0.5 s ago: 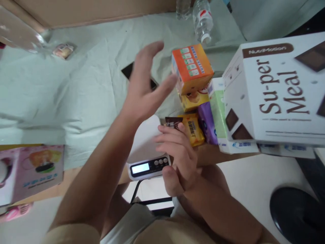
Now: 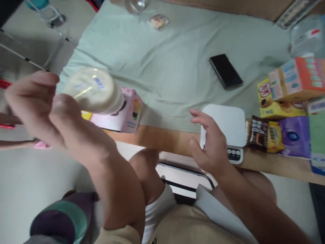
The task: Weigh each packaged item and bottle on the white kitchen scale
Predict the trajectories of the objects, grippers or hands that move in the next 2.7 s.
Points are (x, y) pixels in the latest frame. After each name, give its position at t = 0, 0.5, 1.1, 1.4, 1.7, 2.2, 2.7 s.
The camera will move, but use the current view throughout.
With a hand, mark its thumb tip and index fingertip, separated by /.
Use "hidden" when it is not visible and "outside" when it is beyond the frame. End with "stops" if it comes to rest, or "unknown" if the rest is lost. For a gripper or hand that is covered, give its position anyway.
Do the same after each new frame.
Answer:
white Dove bottle: (94, 91) (102, 88) (242, 117) (245, 117) (245, 117) (245, 117) (249, 116)
right hand: (188, 137)/(188, 123) (106, 122)/(111, 70) (221, 134)/(246, 106) unknown

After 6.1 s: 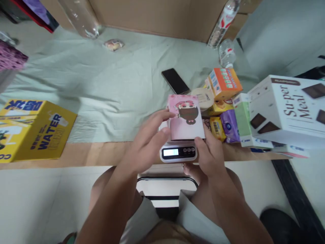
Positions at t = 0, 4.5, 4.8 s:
yellow COME ON WATER box: (35, 130) (214, 85) (215, 88)
left hand: (169, 124)/(176, 115) (231, 62)/(212, 83) (169, 75)/(176, 74)
right hand: (196, 135)/(191, 118) (228, 106)/(246, 77) (258, 112)/(285, 85)

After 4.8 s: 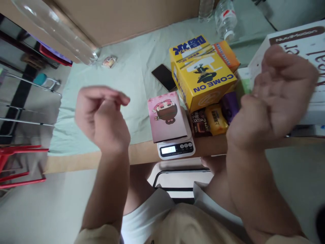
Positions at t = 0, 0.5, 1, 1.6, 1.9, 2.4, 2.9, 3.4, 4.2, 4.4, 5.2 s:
pink cartoon box: (167, 118) (167, 118) (151, 121) (110, 130) (110, 130) (75, 152) stops
yellow COME ON WATER box: (202, 73) (202, 73) (202, 73) (202, 73) (202, 73) (202, 73) (202, 73) (202, 73) (167, 96) (161, 103) (163, 113)
left hand: (119, 95)/(122, 94) (149, 142)/(148, 120) unknown
right hand: (237, 100)/(253, 63) (184, 142)/(182, 118) (156, 155)/(148, 130) (109, 161)/(105, 136) (111, 154)/(111, 136) (69, 183)/(78, 157) (140, 148)/(136, 136) (208, 113)/(220, 84) (175, 126)/(183, 99) unknown

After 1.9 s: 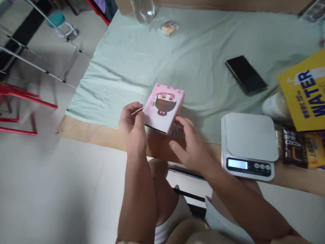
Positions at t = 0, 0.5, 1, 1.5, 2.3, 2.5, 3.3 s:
pink cartoon box: (164, 109) (109, 120) stops
yellow COME ON WATER box: (306, 91) (306, 91) (306, 91) (306, 91) (297, 94) (289, 101) (297, 117)
left hand: (142, 114)/(139, 107) (76, 128)/(81, 134) (193, 132)/(186, 126) outside/(314, 100) outside/(305, 109) (287, 159)/(268, 121) (237, 120)/(214, 134)
right hand: (170, 141)/(173, 118) (110, 160)/(118, 129) (292, 159)/(298, 141) outside outside unknown

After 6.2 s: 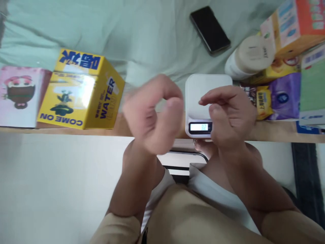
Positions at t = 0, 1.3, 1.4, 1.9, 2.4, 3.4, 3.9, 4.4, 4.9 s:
white Dove bottle: (250, 58) (276, 42) (252, 55) (228, 79) (228, 79) (229, 80) (141, 89) (128, 116) (122, 114)
right hand: (210, 106)/(202, 100) (279, 88)/(299, 42) (271, 93)/(279, 52) (255, 91)/(256, 68) (255, 90)/(257, 70) (260, 92)/(254, 74) (189, 113)/(186, 93) (144, 130)/(136, 104) (132, 128)/(126, 97)

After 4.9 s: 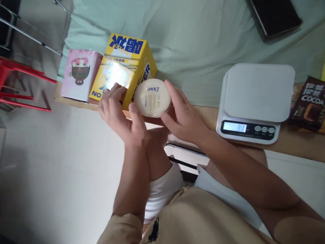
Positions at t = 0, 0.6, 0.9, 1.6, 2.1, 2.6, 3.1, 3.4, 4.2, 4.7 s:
brown cocoa snack packet: (311, 104) (311, 104) (311, 104) (284, 98) (268, 93) (268, 93) (268, 93) (271, 91) (187, 77) (168, 67)
left hand: (135, 103)/(133, 90) (158, 128)/(150, 107) (242, 137)/(248, 121) outside (266, 84)/(248, 80) (253, 85)/(235, 87) (266, 99)/(250, 97) (274, 111)/(260, 100) (219, 114)/(216, 125) (205, 105)/(201, 118)
right hand: (160, 114)/(160, 82) (184, 118)/(181, 86) (313, 127)/outside unknown

